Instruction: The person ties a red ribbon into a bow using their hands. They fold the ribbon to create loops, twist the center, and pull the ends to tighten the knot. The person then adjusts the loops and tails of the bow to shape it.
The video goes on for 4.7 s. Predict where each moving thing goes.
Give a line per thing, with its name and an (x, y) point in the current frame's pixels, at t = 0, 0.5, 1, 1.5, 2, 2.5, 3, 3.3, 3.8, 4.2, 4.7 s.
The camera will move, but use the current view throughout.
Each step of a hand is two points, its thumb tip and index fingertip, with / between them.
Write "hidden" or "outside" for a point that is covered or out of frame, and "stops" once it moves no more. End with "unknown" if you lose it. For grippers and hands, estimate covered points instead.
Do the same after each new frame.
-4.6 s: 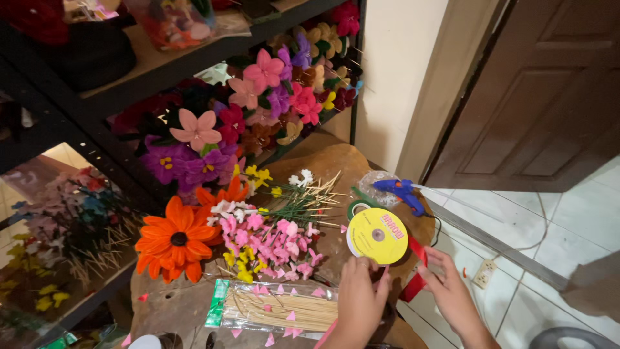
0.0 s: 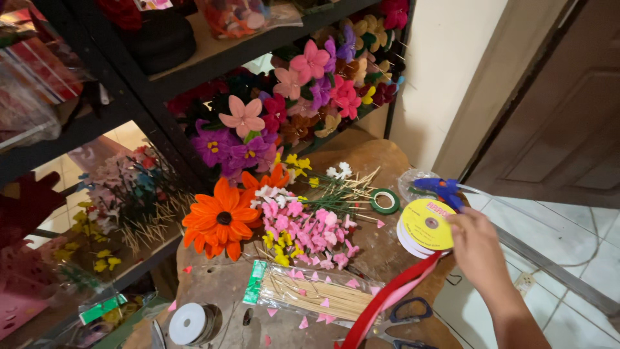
red satin ribbon: hidden hidden outside (405, 314) (356, 314) (368, 322) (368, 329) (392, 316) (390, 319) (394, 324) (383, 333)
right hand: (456, 226)/(448, 220) (439, 221)/(429, 219) outside (528, 335)/(509, 314) (415, 330)/(399, 311) outside outside outside (402, 347)/(396, 344) (400, 348)/(401, 339) (393, 345)/(397, 340)

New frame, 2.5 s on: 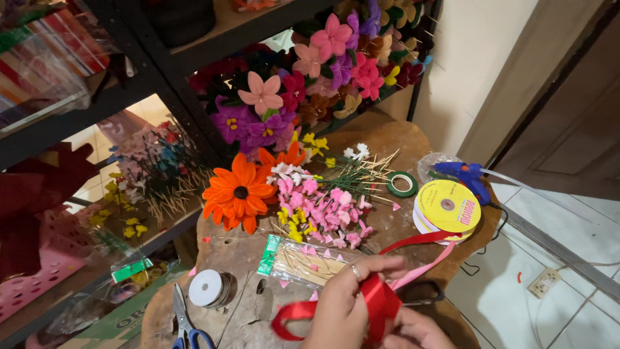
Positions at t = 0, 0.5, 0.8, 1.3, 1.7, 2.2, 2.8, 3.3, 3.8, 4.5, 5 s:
red satin ribbon: (378, 301) (377, 306) (403, 296) (401, 299) (404, 304) (393, 312) (399, 331) (408, 329) (409, 326) (414, 329) (419, 327)
left hand: (374, 293)/(401, 261) (359, 290)/(388, 257) (376, 281)/(396, 271) (401, 295)/(428, 280) (403, 305)/(418, 271) (394, 302)/(396, 296) (394, 321)/(391, 318) (392, 321)/(391, 317) (397, 322)/(393, 318) (404, 324)/(396, 327) (399, 317)/(402, 319)
right hand: (383, 340)/(381, 336) outside (451, 340)/(434, 345) (412, 327)/(405, 324) (410, 328)/(411, 321) (402, 325)/(406, 321) (415, 327)/(408, 324) (418, 330)/(421, 308) (421, 327)/(426, 308) (423, 328)/(427, 305) (424, 326)/(431, 299)

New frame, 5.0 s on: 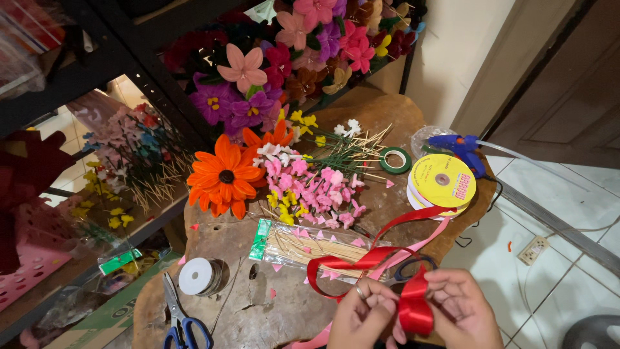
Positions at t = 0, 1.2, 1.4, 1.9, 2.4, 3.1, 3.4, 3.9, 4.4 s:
red satin ribbon: (415, 308) (429, 302) (445, 308) (444, 308) (434, 308) (426, 313) (419, 318) stops
left hand: (394, 300)/(397, 302) (421, 319)/(416, 316) (413, 319)/(417, 316) (435, 333)/(425, 324) (427, 321)/(415, 319) (419, 323)/(405, 319) (412, 330)/(402, 320) (408, 324)/(397, 323) (415, 330)/(406, 329)
right hand: (420, 306)/(427, 278) (433, 315)/(442, 275) (443, 319)/(457, 274) (446, 321)/(464, 278) (433, 319)/(440, 278) (433, 324)/(434, 288) (420, 326)/(423, 301) (424, 328)/(422, 289) (420, 330)/(426, 287)

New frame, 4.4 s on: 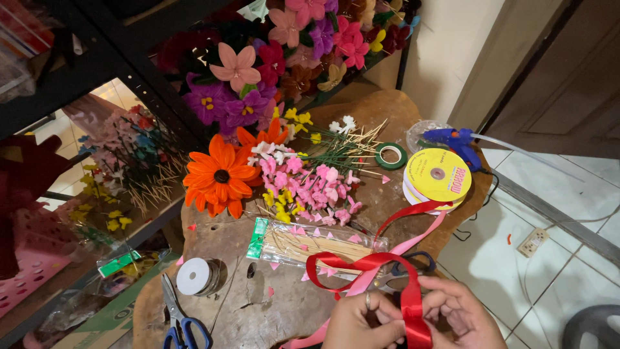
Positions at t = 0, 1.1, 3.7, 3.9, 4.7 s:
red satin ribbon: (414, 314) (398, 320) outside outside outside
left hand: (411, 324)/(401, 324) outside/(409, 346) unknown
right hand: (415, 324)/(421, 281) outside/(421, 275) outside outside outside

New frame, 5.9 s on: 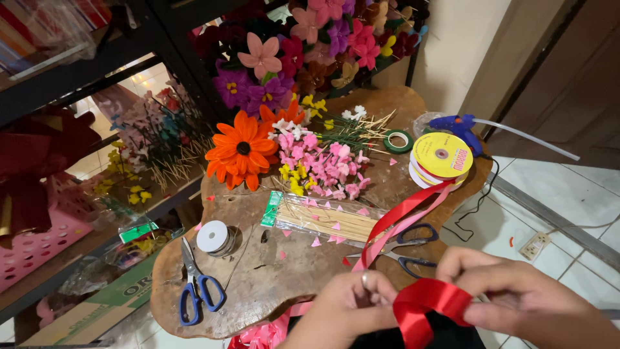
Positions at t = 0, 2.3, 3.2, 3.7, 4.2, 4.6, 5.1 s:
red satin ribbon: (426, 302) (386, 295) (418, 316) (414, 314) (414, 312) (417, 316) (412, 311)
left hand: (403, 314)/(396, 307) (388, 295)/(387, 304) (415, 327)/(406, 324) (420, 330)/(406, 327) (417, 325)/(403, 323) (419, 325)/(404, 324) (422, 328)/(413, 320)

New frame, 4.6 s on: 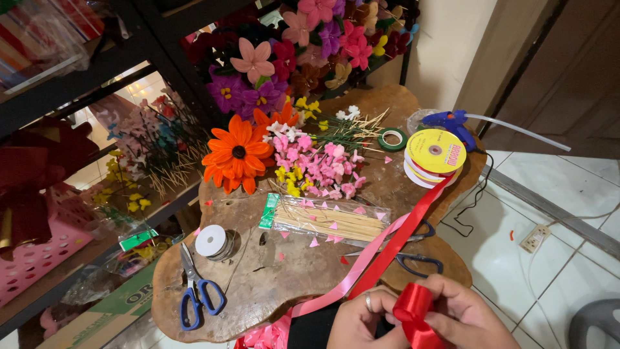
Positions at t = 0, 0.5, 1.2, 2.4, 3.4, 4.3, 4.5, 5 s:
red satin ribbon: (415, 313) (409, 308) (406, 309) (407, 311) (404, 311) (408, 313) (412, 315) (389, 316)
left hand: (416, 322)/(402, 321) (418, 324)/(410, 316) (414, 316)/(401, 316) (412, 313)/(403, 314) (401, 313)/(392, 315) (410, 331)/(401, 330) (413, 329)/(402, 328) (388, 311)/(395, 293)
right hand: (423, 315)/(413, 306) (425, 311)/(433, 307) (425, 320)/(426, 301) (427, 317)/(424, 305) (417, 308)/(422, 305) (417, 326)/(416, 319) (420, 324)/(428, 319) (413, 332)/(411, 312)

